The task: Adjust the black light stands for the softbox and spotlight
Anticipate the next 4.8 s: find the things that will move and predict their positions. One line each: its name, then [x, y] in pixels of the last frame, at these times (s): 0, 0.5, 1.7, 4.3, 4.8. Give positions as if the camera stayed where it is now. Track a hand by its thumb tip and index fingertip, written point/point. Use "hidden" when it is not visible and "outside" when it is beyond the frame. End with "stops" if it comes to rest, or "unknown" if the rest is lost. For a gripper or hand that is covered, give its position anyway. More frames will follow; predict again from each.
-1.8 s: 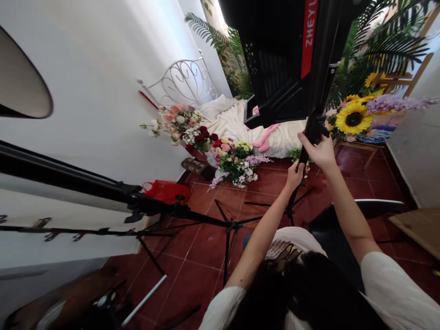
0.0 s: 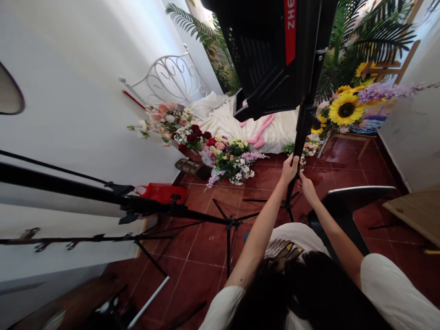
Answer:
black light stand with softbox: [141, 204] [141, 204] [141, 204] [108, 216] [115, 214]
black light stand with spotlight: [304, 122] [303, 122] [305, 121] [268, 183] [268, 183]
left hand: [297, 156]/[300, 163] [297, 156]/[300, 163] [297, 156]/[300, 163] [163, 202]/[167, 198] [157, 206]/[159, 198]
right hand: [300, 170]/[302, 183] [297, 179]/[305, 181] [293, 174]/[298, 185] [199, 201]/[213, 200] [156, 191]/[166, 195]

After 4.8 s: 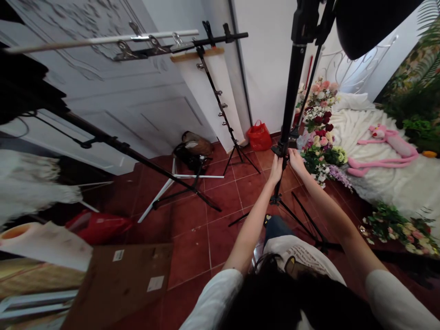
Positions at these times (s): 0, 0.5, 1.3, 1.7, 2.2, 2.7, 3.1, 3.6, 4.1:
black light stand with softbox: [283, 147] [282, 146] [283, 146] [283, 147] [283, 147] [283, 144] [282, 144] [283, 125] [286, 120]
left hand: [282, 155]/[283, 149] [282, 156]/[284, 152] [281, 156]/[284, 153] [281, 156]/[284, 153] [282, 156]/[285, 154] [282, 155]/[282, 151] [283, 156]/[282, 156] [285, 147]/[287, 153] [282, 145]/[285, 160]
right hand: [288, 145]/[284, 151] [285, 154]/[288, 161] [290, 161]/[287, 157] [289, 160]/[287, 155] [292, 168]/[291, 164] [269, 154]/[279, 140] [273, 150]/[279, 146] [273, 129]/[279, 125] [277, 141]/[283, 127]

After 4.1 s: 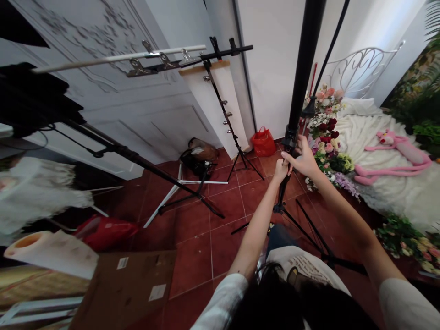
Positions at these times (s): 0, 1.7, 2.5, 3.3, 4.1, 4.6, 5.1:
left hand: [286, 158]/[290, 172] [282, 156]/[289, 170] [283, 157]/[289, 171] [282, 157]/[289, 171] [284, 155]/[290, 170] [285, 154]/[291, 168] [286, 170]/[285, 171]
right hand: [282, 155]/[288, 140] [290, 163]/[290, 167] [296, 165]/[290, 169] [291, 161]/[297, 173] [313, 189]/[313, 196] [363, 242]/[362, 245] [380, 264]/[376, 262]

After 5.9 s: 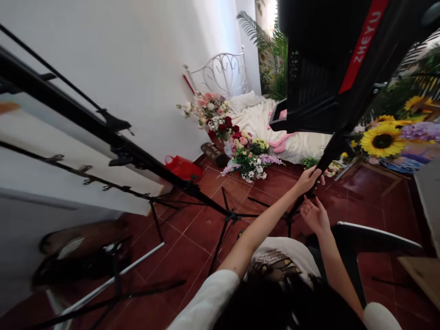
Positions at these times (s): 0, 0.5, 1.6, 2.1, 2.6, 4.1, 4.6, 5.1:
black light stand with spotlight: [335, 147] [335, 148] [338, 145] [338, 145] [337, 148] [321, 166] [321, 169] [319, 170]
left hand: [320, 169]/[327, 176] [317, 171]/[322, 181] [317, 171]/[320, 181] [318, 171]/[319, 181] [318, 170]/[319, 181] [310, 172]/[311, 183] unknown
right hand: [313, 198]/[309, 199] [310, 193]/[310, 197] [311, 190]/[313, 205] [305, 199]/[316, 208] [317, 188]/[331, 184] [305, 167]/[314, 166] [303, 167]/[313, 167] [311, 186]/[318, 180]

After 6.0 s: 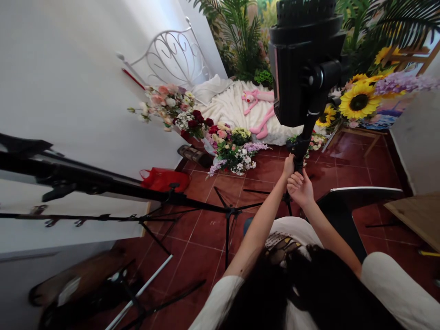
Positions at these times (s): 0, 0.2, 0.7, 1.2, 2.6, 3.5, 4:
left hand: [293, 149]/[300, 159] [293, 150]/[301, 160] [294, 149]/[301, 159] [294, 148]/[300, 160] [290, 164]/[294, 168] [168, 190]/[177, 195] [122, 192]/[159, 186]
right hand: [302, 166]/[302, 181] [304, 166]/[304, 182] [302, 170]/[307, 181] [292, 170]/[305, 181] [294, 168]/[304, 186] [279, 181]/[289, 190] [269, 186]/[280, 191]

